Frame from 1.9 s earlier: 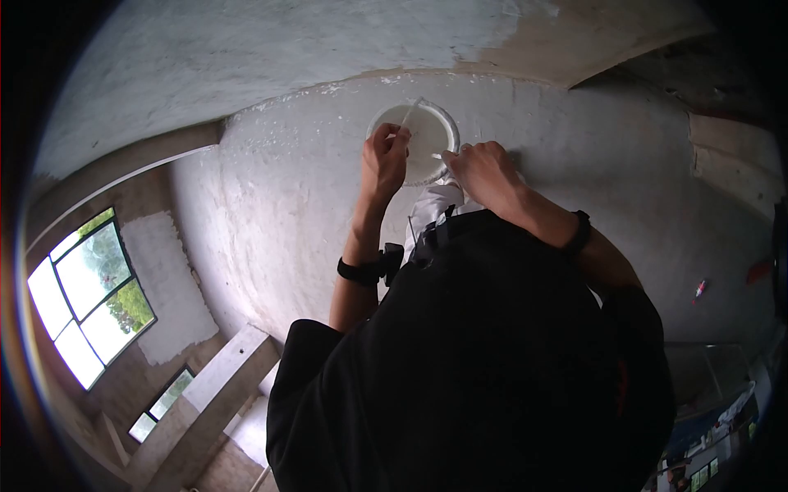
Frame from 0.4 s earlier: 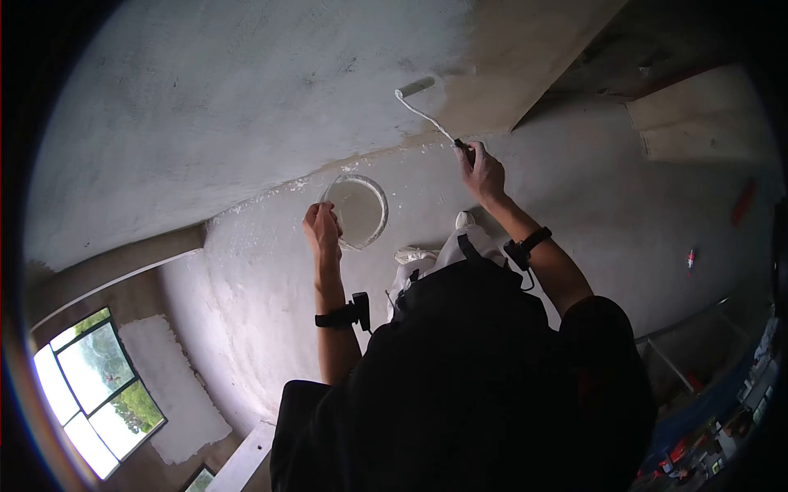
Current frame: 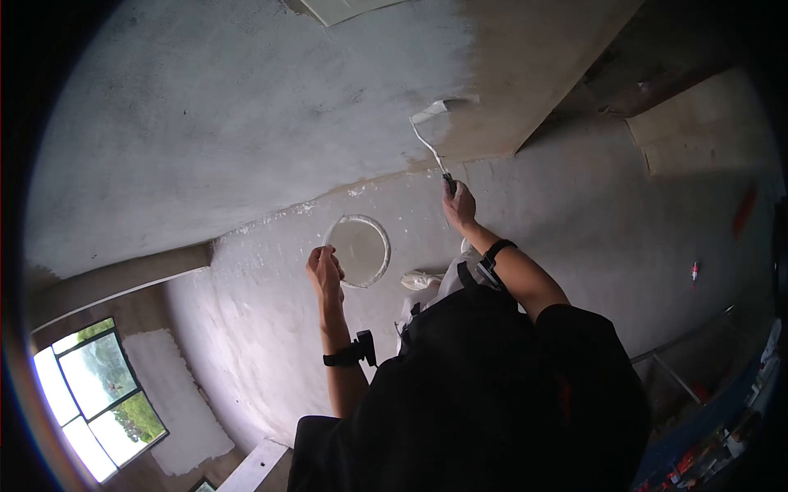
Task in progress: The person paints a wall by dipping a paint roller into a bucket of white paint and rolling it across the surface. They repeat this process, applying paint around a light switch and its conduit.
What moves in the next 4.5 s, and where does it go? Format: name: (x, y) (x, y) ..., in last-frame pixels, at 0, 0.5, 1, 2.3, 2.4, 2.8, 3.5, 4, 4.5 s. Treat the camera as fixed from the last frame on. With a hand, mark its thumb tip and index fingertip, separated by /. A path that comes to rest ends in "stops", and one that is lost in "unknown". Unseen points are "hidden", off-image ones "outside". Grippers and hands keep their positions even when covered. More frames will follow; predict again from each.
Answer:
white paint bucket: (357, 251) (346, 257) (334, 265) stops
small paint roller: (431, 148) (431, 141) (432, 132) (432, 103) (433, 94) (433, 108) (412, 102) (420, 121) (425, 98)
left hand: (328, 246)/(334, 252) (323, 258)/(328, 263) (322, 260)/(325, 264) (321, 269)/(324, 274) stops
right hand: (443, 183)/(452, 184) (438, 169)/(441, 182) (440, 158)/(442, 179) (446, 130)/(449, 154) (449, 125)/(452, 150) (445, 135)/(449, 159) (419, 133)/(425, 153) (425, 142)/(425, 161) (437, 123)/(440, 147)

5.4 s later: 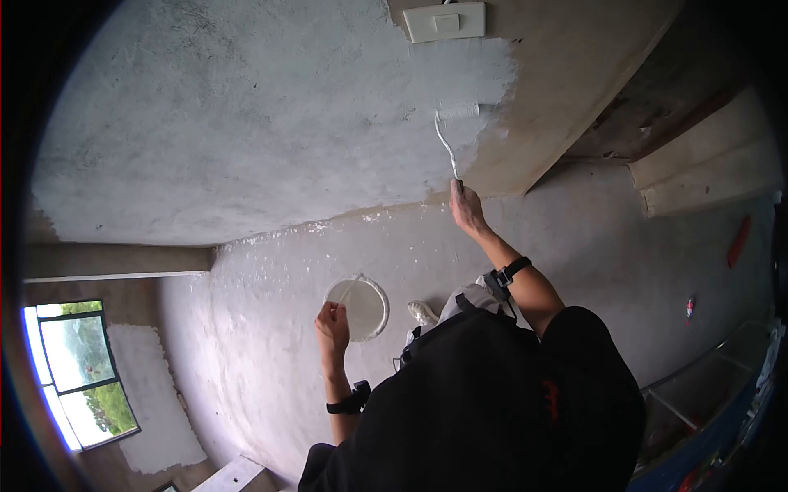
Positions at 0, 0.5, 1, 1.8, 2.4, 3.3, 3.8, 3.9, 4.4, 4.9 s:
white paint bucket: (357, 309) (355, 310) (354, 310) (357, 310) (358, 309) (364, 306) (364, 306) (364, 305) (359, 303) (368, 295)
small paint roller: (447, 145) (458, 168) (486, 120) (487, 130) (496, 124) (521, 117) (492, 175) (490, 173) (496, 163) (455, 177)
left hand: (339, 306)/(340, 312) (337, 308)/(339, 313) (336, 309)/(337, 314) (340, 307)/(341, 313) (340, 305)/(341, 311) (345, 304)/(344, 310) (347, 302)/(346, 309) (344, 302)/(345, 310) (349, 302)/(350, 306) (376, 303)/(374, 306)
right hand: (453, 180)/(454, 201) (463, 186)/(460, 207) (499, 154)/(497, 180) (498, 167)/(499, 192) (506, 167)/(507, 196) (530, 164)/(526, 193) (496, 194)/(496, 216) (494, 194)/(494, 216) (507, 195)/(506, 221) (462, 208)/(460, 230)

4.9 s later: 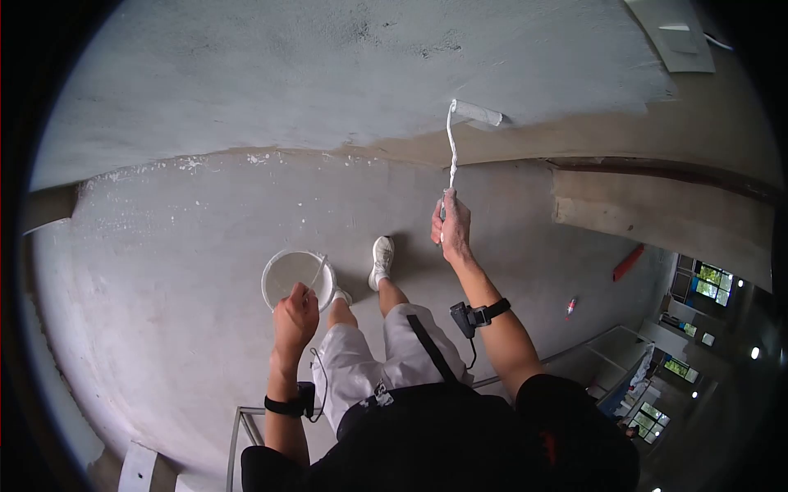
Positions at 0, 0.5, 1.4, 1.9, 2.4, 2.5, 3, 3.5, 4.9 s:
white paint bucket: (298, 282) (311, 268) (297, 272) (302, 284) (299, 283) (299, 285) (302, 289) (306, 288) (309, 291)
small paint roller: (453, 150) (429, 155) (462, 129) (444, 141) (447, 136) (434, 140) (437, 137) (573, 86) (510, 61)
right hand: (451, 190)/(440, 214) (431, 193)/(420, 212) (456, 176)/(439, 195) (445, 182)/(429, 203) (445, 179)/(428, 199) (433, 179)/(419, 200) (443, 180)/(424, 203) (567, 157)/(527, 178) (502, 130)/(465, 159)

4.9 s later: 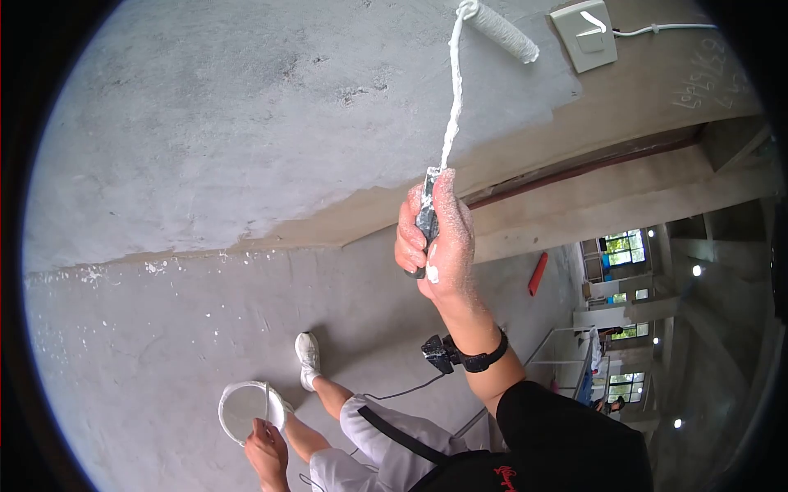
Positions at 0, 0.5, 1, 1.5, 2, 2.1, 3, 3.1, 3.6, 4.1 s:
small paint roller: (457, 98) (403, 140) (384, 161) (301, 238) (393, 204) (399, 203) (407, 215) (402, 221) (340, 245) (394, 235)
right hand: (455, 172)/(418, 212) (403, 213)/(375, 246) (392, 229)/(369, 265) (308, 264)/(305, 287) (403, 246)/(387, 272) (410, 245)/(393, 271) (413, 252)/(398, 276) (412, 257)/(399, 281) (354, 267)/(351, 287) (413, 267)/(409, 291)

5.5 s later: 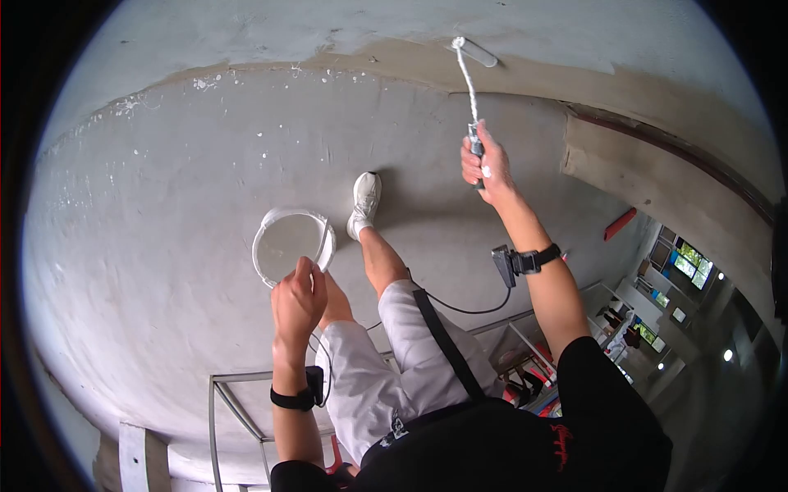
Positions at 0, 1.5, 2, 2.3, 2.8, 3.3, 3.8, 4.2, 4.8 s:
white paint bucket: (293, 247) (267, 263) (269, 261) (257, 249) (268, 244) (273, 243) (255, 243) (257, 241) (240, 231)
small paint roller: (472, 90) (492, 87) (366, 116) (356, 245) (320, 242) (322, 238) (305, 249) (310, 257) (381, 120)
left hand: (315, 268)/(310, 277) (293, 279)/(288, 284) (288, 270)/(285, 275) (270, 249)/(270, 255) (281, 242)/(281, 248) (289, 243)/(289, 249) (272, 240)/(273, 245) (259, 243)/(264, 250) (236, 237)/(244, 244)
right hand: (483, 121)/(470, 150) (508, 139)/(483, 168) (390, 137)/(399, 163) (391, 263)/(412, 267) (333, 253)/(344, 247) (337, 244)/(346, 234) (325, 257)/(331, 248) (351, 271)/(358, 261) (397, 150)/(391, 162)

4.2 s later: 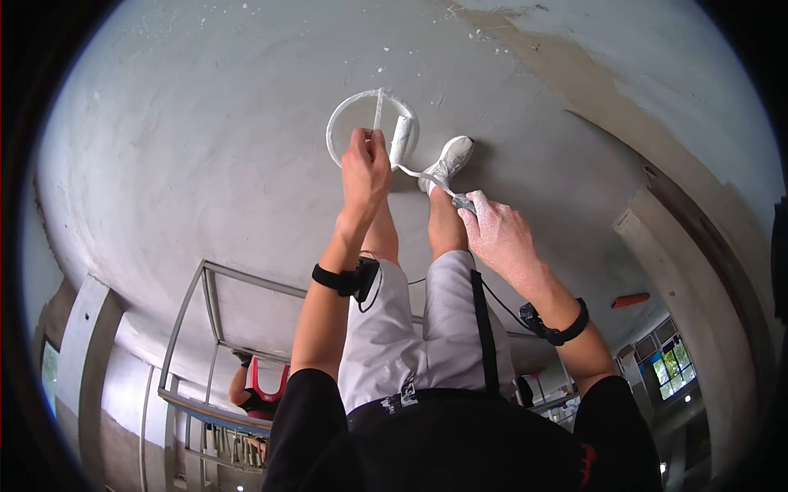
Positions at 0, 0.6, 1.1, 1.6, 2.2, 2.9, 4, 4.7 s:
white paint bucket: (372, 132) (357, 112) (364, 125) (366, 119) (375, 120) (357, 124) (359, 120) (361, 118)
small paint roller: (425, 177) (540, 96) (544, 60) (574, 74) (585, 77) (562, 59) (589, 79) (556, 64)
left hand: (374, 134)/(372, 145) (352, 115)/(352, 128) (352, 129)/(351, 142) (358, 128)/(357, 141) (370, 127)/(367, 140) (353, 131)/(353, 144) (355, 131)/(354, 144) (362, 130)/(361, 142)
right hand: (464, 213)/(471, 207) (541, 130)/(526, 136) (534, 85)/(520, 92) (571, 104)/(554, 112) (585, 112)/(568, 120) (564, 92)/(546, 102) (589, 114)/(570, 123) (555, 92)/(541, 104)

